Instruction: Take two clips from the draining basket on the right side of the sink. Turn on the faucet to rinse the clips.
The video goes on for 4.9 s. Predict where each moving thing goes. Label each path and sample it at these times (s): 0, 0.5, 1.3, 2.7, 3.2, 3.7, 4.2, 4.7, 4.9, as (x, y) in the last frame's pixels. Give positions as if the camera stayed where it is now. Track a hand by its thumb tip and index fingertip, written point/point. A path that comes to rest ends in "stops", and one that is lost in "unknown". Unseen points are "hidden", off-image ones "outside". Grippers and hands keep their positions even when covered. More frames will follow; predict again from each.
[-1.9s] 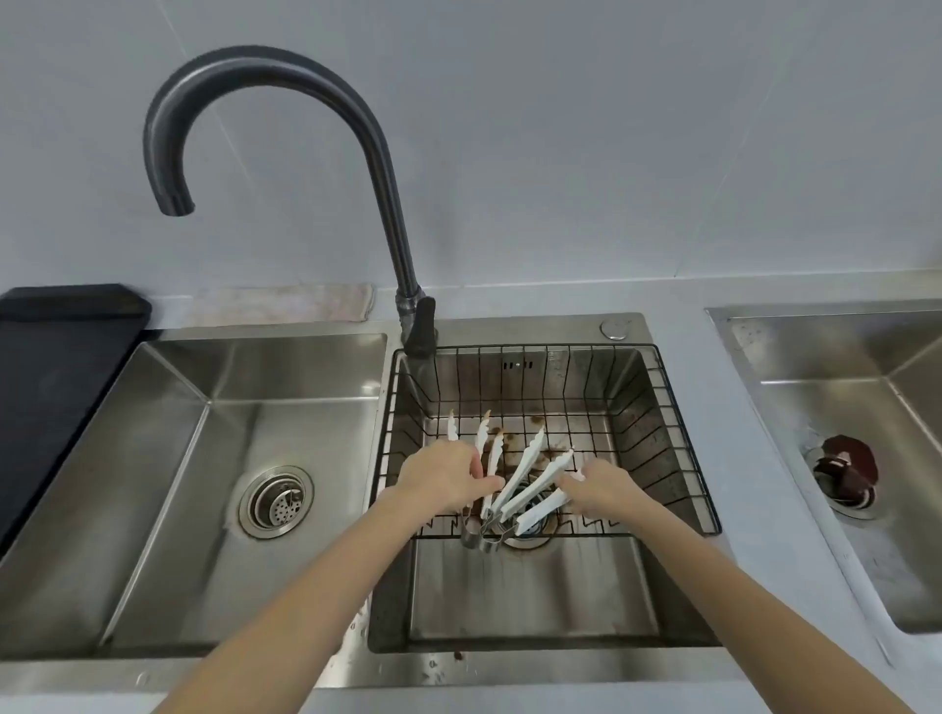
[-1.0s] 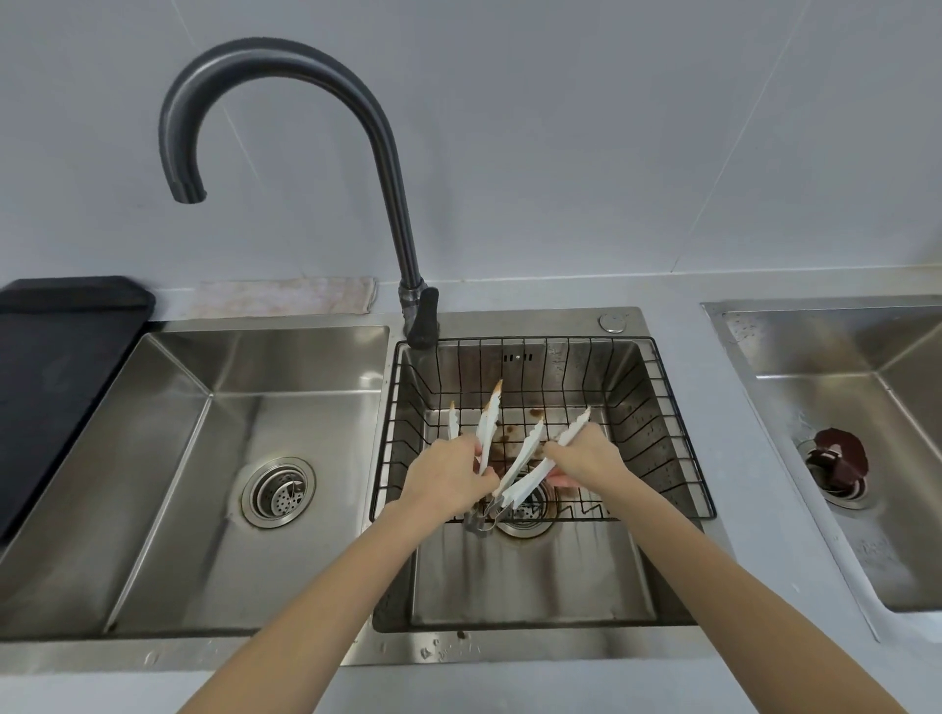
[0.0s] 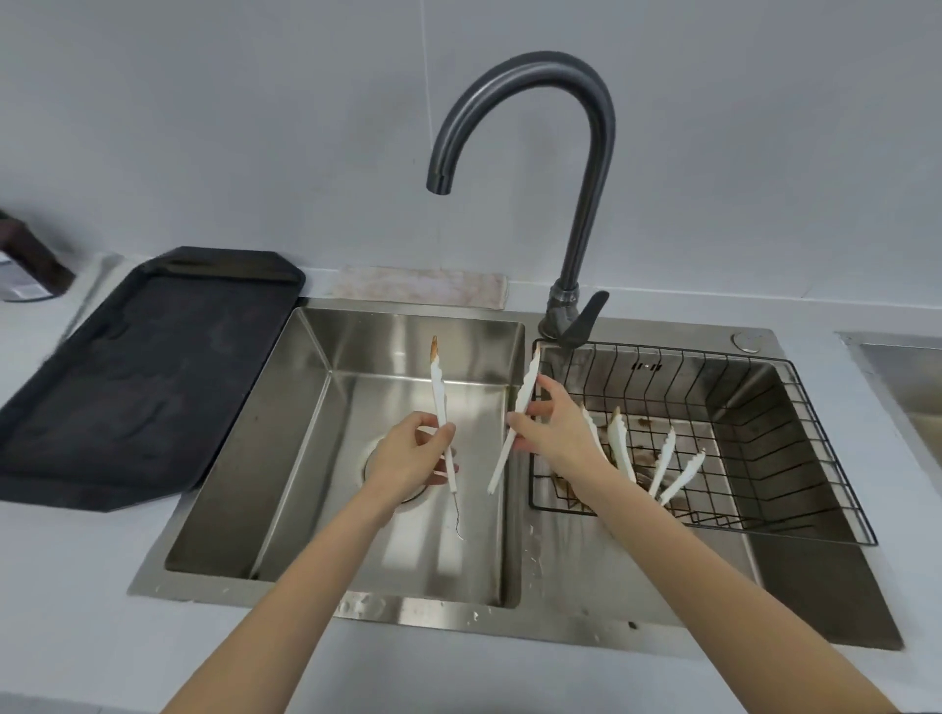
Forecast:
white tongs with metal hinge: (477, 434) (413, 416) (409, 392) (377, 396) (371, 391) (381, 402) (403, 397) (431, 386) (442, 392)
left hand: (450, 420)/(447, 423) (396, 407)/(393, 407) (391, 388)/(393, 388) (361, 387)/(365, 385) (356, 367)/(357, 362) (361, 398)/(373, 406) (390, 399)/(404, 408) (430, 406)/(443, 410) (431, 411)/(442, 412)
right hand: (505, 413)/(532, 371) (448, 408)/(473, 370) (584, 293)/(599, 294) (451, 364)/(428, 369) (420, 371)/(410, 373) (415, 325)/(409, 339) (438, 351)/(418, 363) (428, 360)/(438, 348) (455, 370)/(466, 354)

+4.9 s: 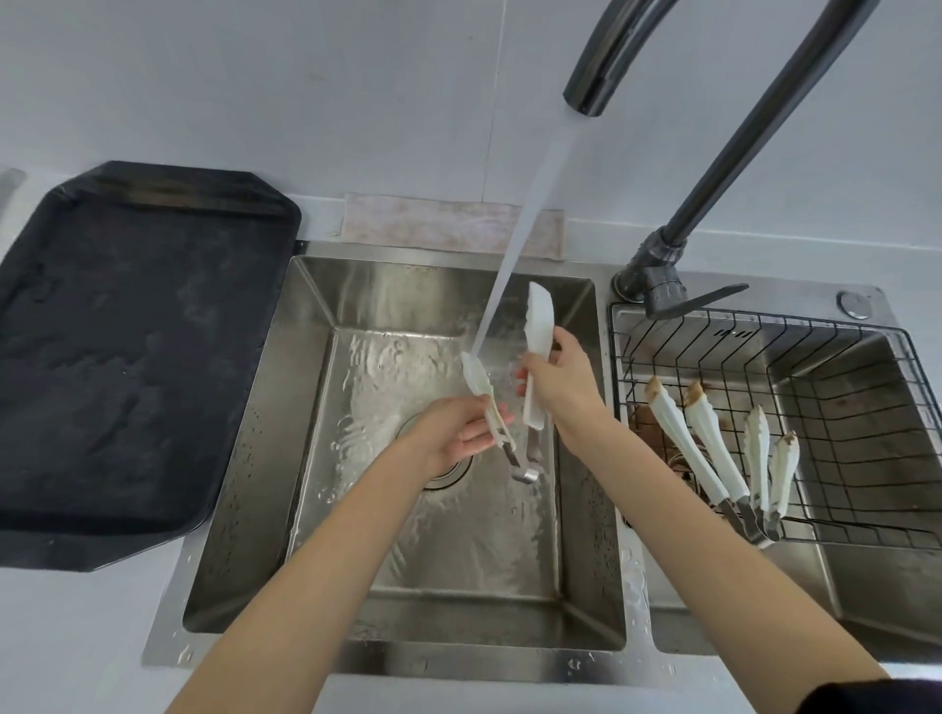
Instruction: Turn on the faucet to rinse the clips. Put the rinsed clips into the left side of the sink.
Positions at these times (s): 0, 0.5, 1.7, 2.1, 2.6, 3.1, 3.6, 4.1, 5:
white tongs with metal hinge: (515, 387) (509, 392) (456, 351) (476, 405) (488, 460) (482, 468) (482, 479) stops
white tongs with metal hinge: (748, 462) (748, 462) (748, 462) (748, 462) (748, 462) (748, 462) (748, 462) (748, 462) (724, 467)
left hand: (493, 404)/(506, 403) (493, 344)/(496, 346) (400, 315)/(413, 324) (457, 402)/(440, 360) (466, 450)/(453, 415) (465, 457)/(464, 439) (485, 437)/(473, 395) (628, 425)/(610, 371) (751, 467)/(695, 471)
right hand: (529, 356)/(535, 329) (535, 400)/(518, 405) (477, 336)/(485, 310) (502, 393)/(498, 386) (509, 451)/(506, 448) (509, 460)/(505, 456) (512, 439)/(528, 390) (679, 428)/(693, 369) (770, 465)/(787, 436)

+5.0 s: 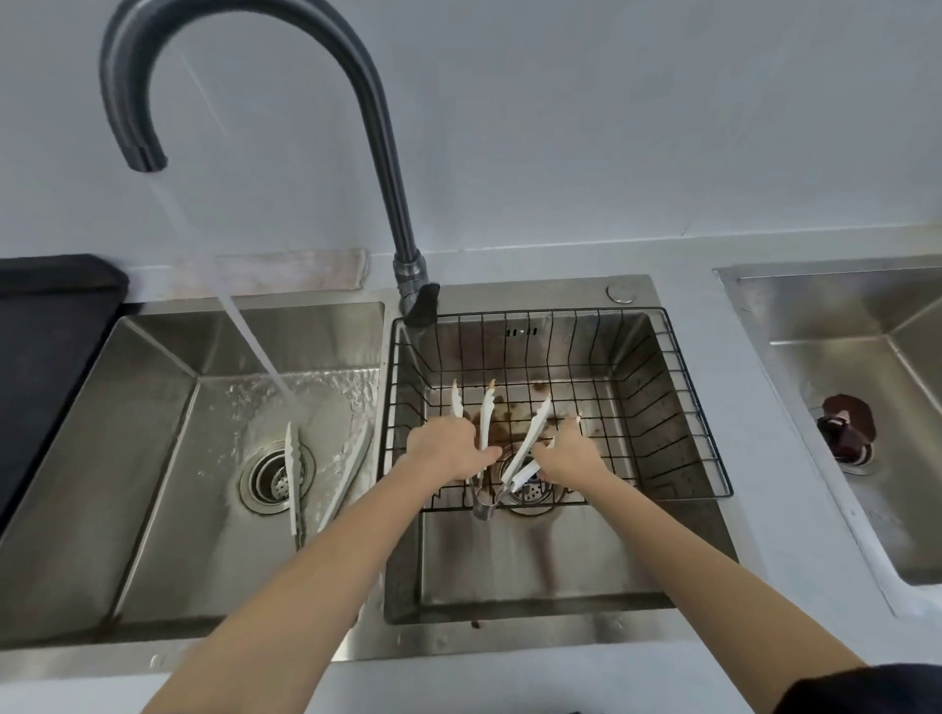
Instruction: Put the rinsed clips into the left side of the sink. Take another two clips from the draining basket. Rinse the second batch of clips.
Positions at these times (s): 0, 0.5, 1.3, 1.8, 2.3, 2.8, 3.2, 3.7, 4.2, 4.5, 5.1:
white tongs with metal hinge: (511, 453) (498, 428) (286, 451) (233, 421) (227, 410) (229, 426) (241, 419) (264, 417) (283, 396) (299, 402) (301, 425)
left hand: (499, 445)/(467, 458) (474, 428)/(458, 416) (231, 440)/(238, 443) (182, 407)/(178, 412) (172, 383)/(172, 392) (180, 410)/(201, 420) (203, 425)/(219, 431) (240, 419)/(258, 432) (271, 414)/(273, 410) (267, 399)/(276, 409) (270, 355)/(271, 356)
right hand: (536, 444)/(568, 417) (513, 421)/(568, 378) (297, 422)/(346, 377) (261, 404)/(272, 374) (258, 380)/(254, 385) (254, 331)/(240, 359) (255, 332)/(222, 340) (252, 371)/(235, 372) (244, 367)/(266, 342) (277, 378)/(290, 355) (307, 425)/(294, 432)

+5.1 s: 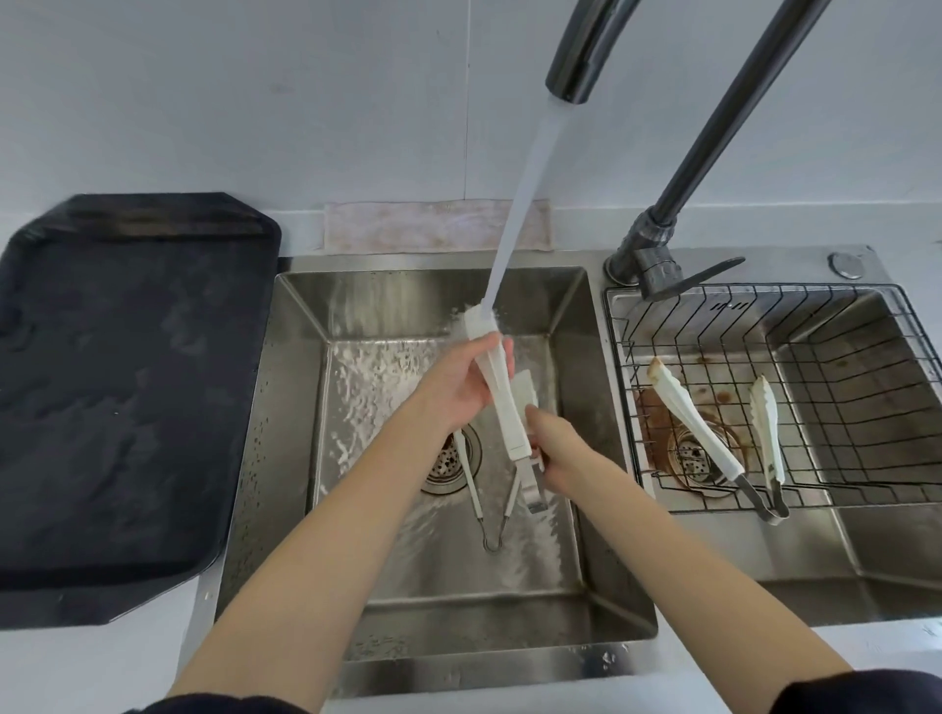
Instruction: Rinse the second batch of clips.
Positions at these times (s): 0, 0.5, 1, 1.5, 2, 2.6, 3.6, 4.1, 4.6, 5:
white tongs with metal hinge: (512, 408) (521, 399) (522, 408) (499, 456) (492, 492) (490, 487) (481, 471) (478, 483) stops
left hand: (503, 333)/(504, 333) (500, 303)/(511, 307) (488, 338)/(493, 350) (472, 449)/(472, 439) (463, 479)/(456, 469) (465, 465)/(451, 458) (468, 464)/(443, 448) (462, 471)/(442, 459) (463, 473)/(447, 456) (458, 479)/(448, 458)
right hand: (522, 409)/(509, 416) (539, 391)/(514, 399) (554, 382)/(538, 383) (535, 428)/(524, 431) (530, 466)/(526, 477) (521, 459)/(540, 452) (501, 458)/(529, 436) (496, 468)/(526, 446) (498, 476)/(532, 442) (504, 476)/(536, 438)

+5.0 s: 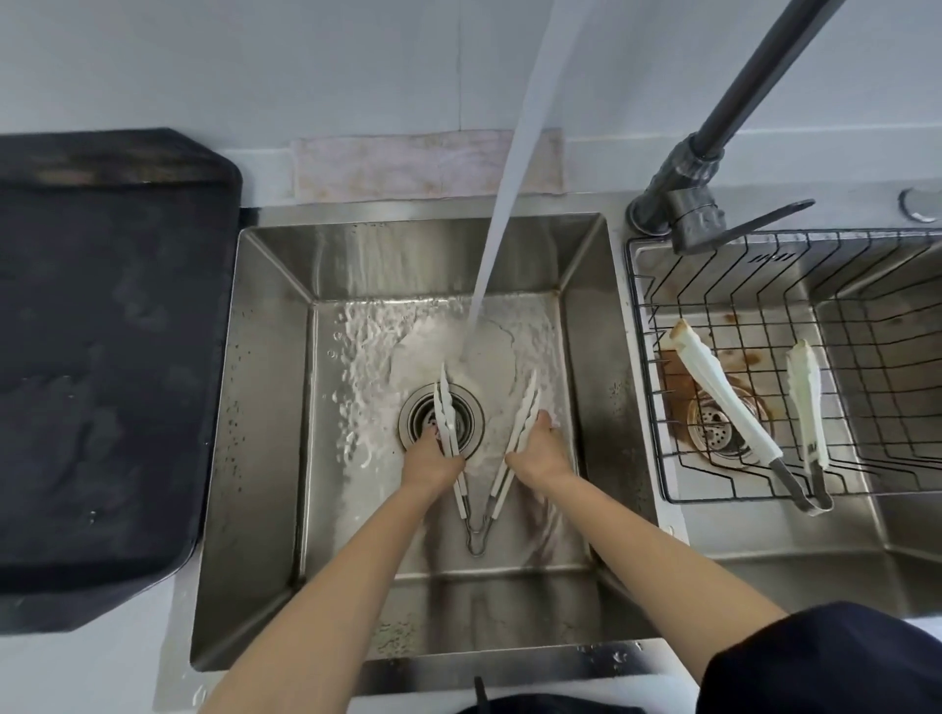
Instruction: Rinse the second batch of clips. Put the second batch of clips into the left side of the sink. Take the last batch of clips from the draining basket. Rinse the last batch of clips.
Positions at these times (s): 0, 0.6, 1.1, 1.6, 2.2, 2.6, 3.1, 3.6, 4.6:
white tongs with metal hinge: (767, 411) (767, 411) (767, 411) (769, 409) (787, 409) (699, 423) (507, 432) (435, 369) (468, 366)
left hand: (459, 455)/(448, 430) (537, 406)/(507, 359) (746, 374)/(710, 326) (771, 414)/(720, 383) (774, 395)/(730, 374) (655, 401)/(614, 385) (464, 415)/(443, 398) (396, 354)/(371, 339) (437, 363)/(453, 372)
right hand: (509, 450)/(544, 408) (575, 404)/(578, 349) (812, 380)/(797, 338) (806, 397)/(805, 387) (815, 403)/(800, 388) (738, 408)/(733, 361) (560, 367)/(564, 321) (487, 305)/(480, 281) (489, 248)/(462, 263)

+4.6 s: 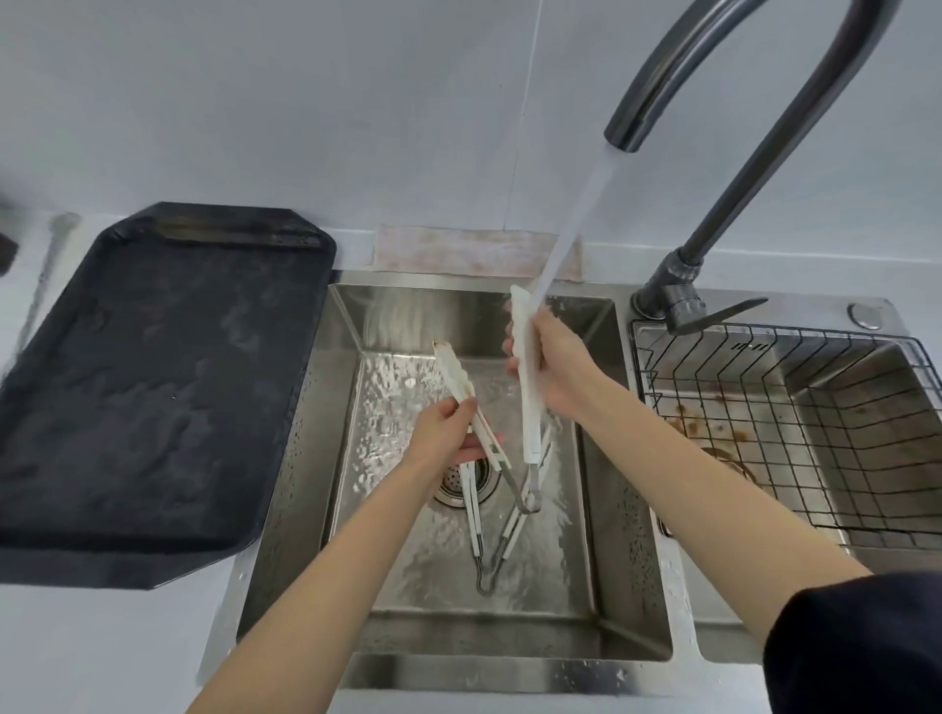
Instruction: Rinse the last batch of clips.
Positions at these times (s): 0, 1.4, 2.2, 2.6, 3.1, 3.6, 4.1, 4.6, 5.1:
white tongs with metal hinge: (493, 498) (493, 498) (493, 498) (493, 498) (493, 498) (493, 498) (493, 498) (500, 484) (498, 436)
white tongs with metal hinge: (493, 514) (493, 514) (493, 514) (493, 514) (493, 514) (493, 514) (493, 514) (497, 501) (499, 449)
white tongs with metal hinge: (503, 400) (552, 395) (558, 390) (535, 402) (511, 512) (496, 531) (493, 525) (494, 523) (499, 466)
left hand: (476, 398)/(487, 407) (538, 349)/(538, 346) (539, 305)/(553, 315) (508, 363)/(512, 369) (484, 490)/(475, 464) (467, 509)/(461, 485) (474, 485)/(463, 481) (485, 498)/(450, 476) (480, 458)/(474, 448)
right hand: (528, 311)/(508, 319) (561, 411)/(547, 419) (570, 395)/(547, 404) (561, 401)/(550, 393) (539, 509)/(540, 517) (522, 530)/(528, 533) (525, 494)/(548, 496) (507, 495)/(553, 469) (509, 436)/(534, 410)

